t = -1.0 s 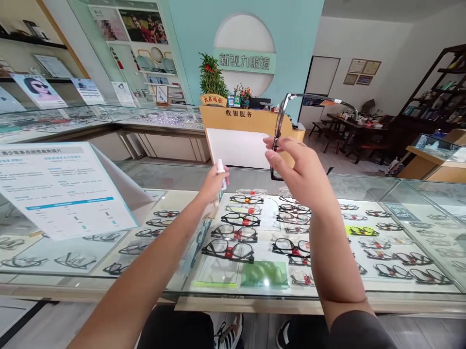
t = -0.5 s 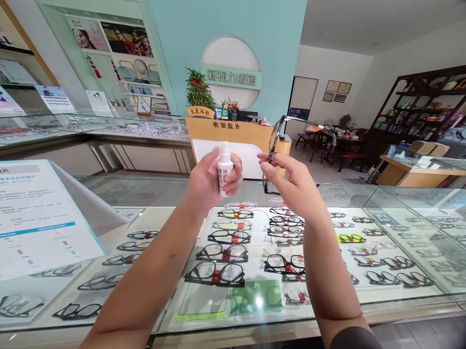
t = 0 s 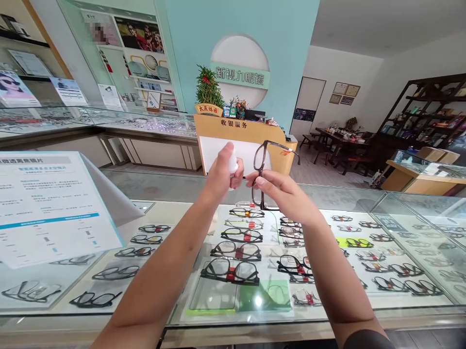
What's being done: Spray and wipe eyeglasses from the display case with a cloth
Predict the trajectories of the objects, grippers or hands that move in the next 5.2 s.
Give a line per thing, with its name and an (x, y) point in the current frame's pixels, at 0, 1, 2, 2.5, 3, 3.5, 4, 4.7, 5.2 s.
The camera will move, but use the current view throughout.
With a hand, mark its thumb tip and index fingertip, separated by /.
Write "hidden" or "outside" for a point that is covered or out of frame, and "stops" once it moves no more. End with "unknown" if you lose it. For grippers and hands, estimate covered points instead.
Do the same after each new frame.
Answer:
black-framed eyeglasses: (260, 174) (276, 162) (280, 159) (280, 158) (282, 158) (281, 158) (271, 165) (268, 172) (262, 176)
small white spray bottle: (232, 162) (260, 176) (233, 190) (233, 193) (231, 197) (231, 197) (231, 197) (231, 197) hidden
cream cleaning cloth: (212, 225) (212, 225) (212, 225) (212, 225) (212, 225) (215, 216) (243, 182) (251, 166) (260, 172)
left hand: (232, 138)/(234, 176) (260, 161)/(253, 189) (232, 198)/(232, 191) (227, 201)/(227, 191) unknown
right hand: (255, 178)/(245, 187) (273, 158)/(261, 163) (278, 156)/(264, 162) (277, 156)/(264, 161) (279, 156)/(266, 162) (279, 157)/(266, 162) (269, 167)/(257, 175) (267, 174)/(253, 186) (257, 179)/(254, 196)

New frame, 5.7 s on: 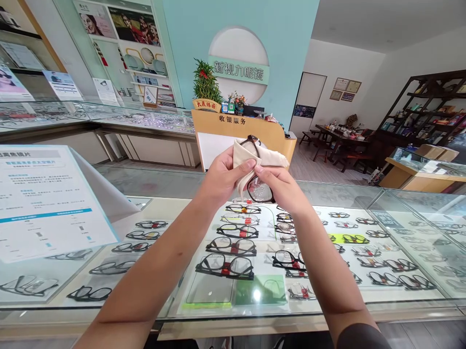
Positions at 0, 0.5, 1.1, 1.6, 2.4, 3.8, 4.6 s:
left hand: (260, 160)/(254, 155) (256, 155)/(246, 159) (258, 159)/(253, 156) (243, 147)/(245, 161) (246, 150)/(245, 165) (262, 168)/(257, 160) (262, 166)/(252, 179)
right hand: (253, 165)/(249, 189) (245, 168)/(238, 191) (250, 167)/(247, 196) (252, 166)/(246, 195) (255, 166)/(248, 195) (260, 161)/(252, 187) (257, 166)/(250, 196)

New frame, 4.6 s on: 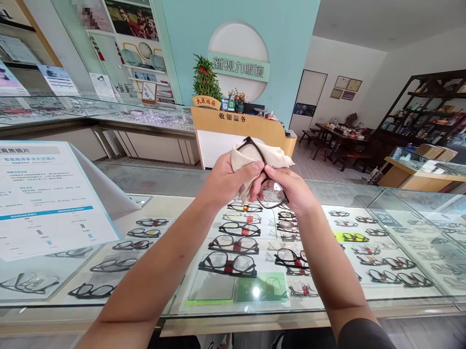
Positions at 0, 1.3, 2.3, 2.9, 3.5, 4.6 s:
black-framed eyeglasses: (263, 172) (284, 150) (276, 153) (274, 154) (273, 153) (270, 153)
cream cleaning cloth: (255, 162) (256, 176) (263, 181) (262, 181) (264, 179) (261, 179)
left hand: (268, 164)/(257, 178) (259, 147)/(263, 161) (275, 163)/(271, 176) (280, 170)/(276, 174) (286, 177)/(276, 168) (280, 166)/(272, 165)
right hand: (263, 164)/(255, 194) (293, 142)/(270, 158) (284, 145)/(260, 160) (281, 146)/(257, 155) (280, 145)/(254, 151) (277, 148)/(249, 152)

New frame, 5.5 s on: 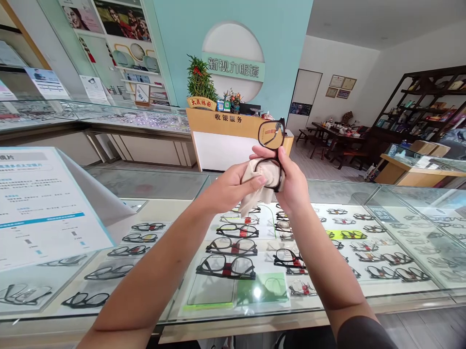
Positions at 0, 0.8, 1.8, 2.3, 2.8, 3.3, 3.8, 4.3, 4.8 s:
black-framed eyeglasses: (271, 154) (278, 151) (298, 144) (281, 175) (272, 180) (251, 175) (265, 163) (278, 169) (278, 183)
cream cleaning cloth: (258, 182) (257, 180) (256, 193) (189, 204) (213, 184) (242, 158) (242, 186) (200, 221) (203, 228)
left hand: (275, 180)/(268, 180) (257, 151)/(257, 171) (264, 176)/(261, 194) (204, 196)/(194, 198) unknown
right hand: (279, 145)/(252, 150) (290, 143)/(262, 147) (304, 139)/(280, 143) (282, 165)/(272, 197) (271, 173)/(264, 204) (242, 177)/(249, 191) (261, 163)/(259, 180) (277, 162)/(267, 191) (275, 174)/(271, 206)

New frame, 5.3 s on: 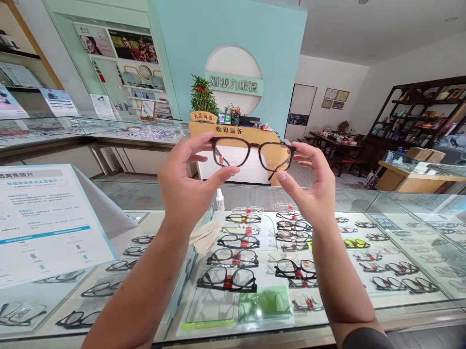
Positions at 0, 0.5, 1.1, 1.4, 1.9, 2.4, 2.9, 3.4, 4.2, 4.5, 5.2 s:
black-framed eyeglasses: (253, 152) (259, 150) (266, 154) (267, 156) (264, 156) (261, 156) (260, 155) (260, 155) (264, 154) (265, 155) (267, 158)
left hand: (241, 167)/(217, 134) (241, 163)/(223, 139) (248, 165)/(234, 146) (251, 167)/(236, 149) (252, 168)/(233, 147) (253, 171)/(231, 147) (249, 168)/(229, 146) (248, 169)/(229, 144) (244, 166)/(233, 148) (246, 166)/(235, 150) (256, 175)/(235, 156)
right hand: (280, 172)/(290, 146) (281, 166)/(293, 145) (282, 169)/(291, 152) (281, 170)/(291, 154) (277, 171)/(286, 159) (273, 171)/(280, 160) (272, 169)/(281, 158) (272, 170)/(280, 158) (274, 168)/(294, 149) (275, 168)/(295, 149) (281, 169)/(292, 154)

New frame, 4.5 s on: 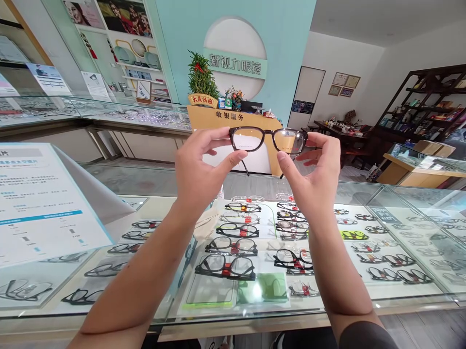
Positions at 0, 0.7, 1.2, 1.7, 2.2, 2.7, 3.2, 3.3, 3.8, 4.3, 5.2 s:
black-framed eyeglasses: (269, 139) (270, 143) (270, 143) (272, 141) (272, 141) (271, 144) (269, 143) (269, 142) (262, 137) (257, 139) (261, 146)
left hand: (246, 152)/(234, 133) (258, 162)/(233, 139) (257, 160)/(233, 140) (255, 157)/(236, 136) (254, 157)/(238, 137) (257, 160)/(234, 138) (260, 165)/(234, 134) (259, 165)/(233, 134) (242, 152)/(227, 126) (253, 159)/(219, 125) (259, 162)/(220, 132)
right hand: (279, 154)/(304, 133) (286, 157)/(299, 140) (286, 156)/(297, 141) (284, 156)/(302, 137) (284, 155)/(304, 137) (286, 158)/(298, 143) (283, 158)/(294, 145) (283, 157)/(294, 146) (274, 156)/(298, 136) (279, 158)/(295, 134) (294, 143)/(291, 140)

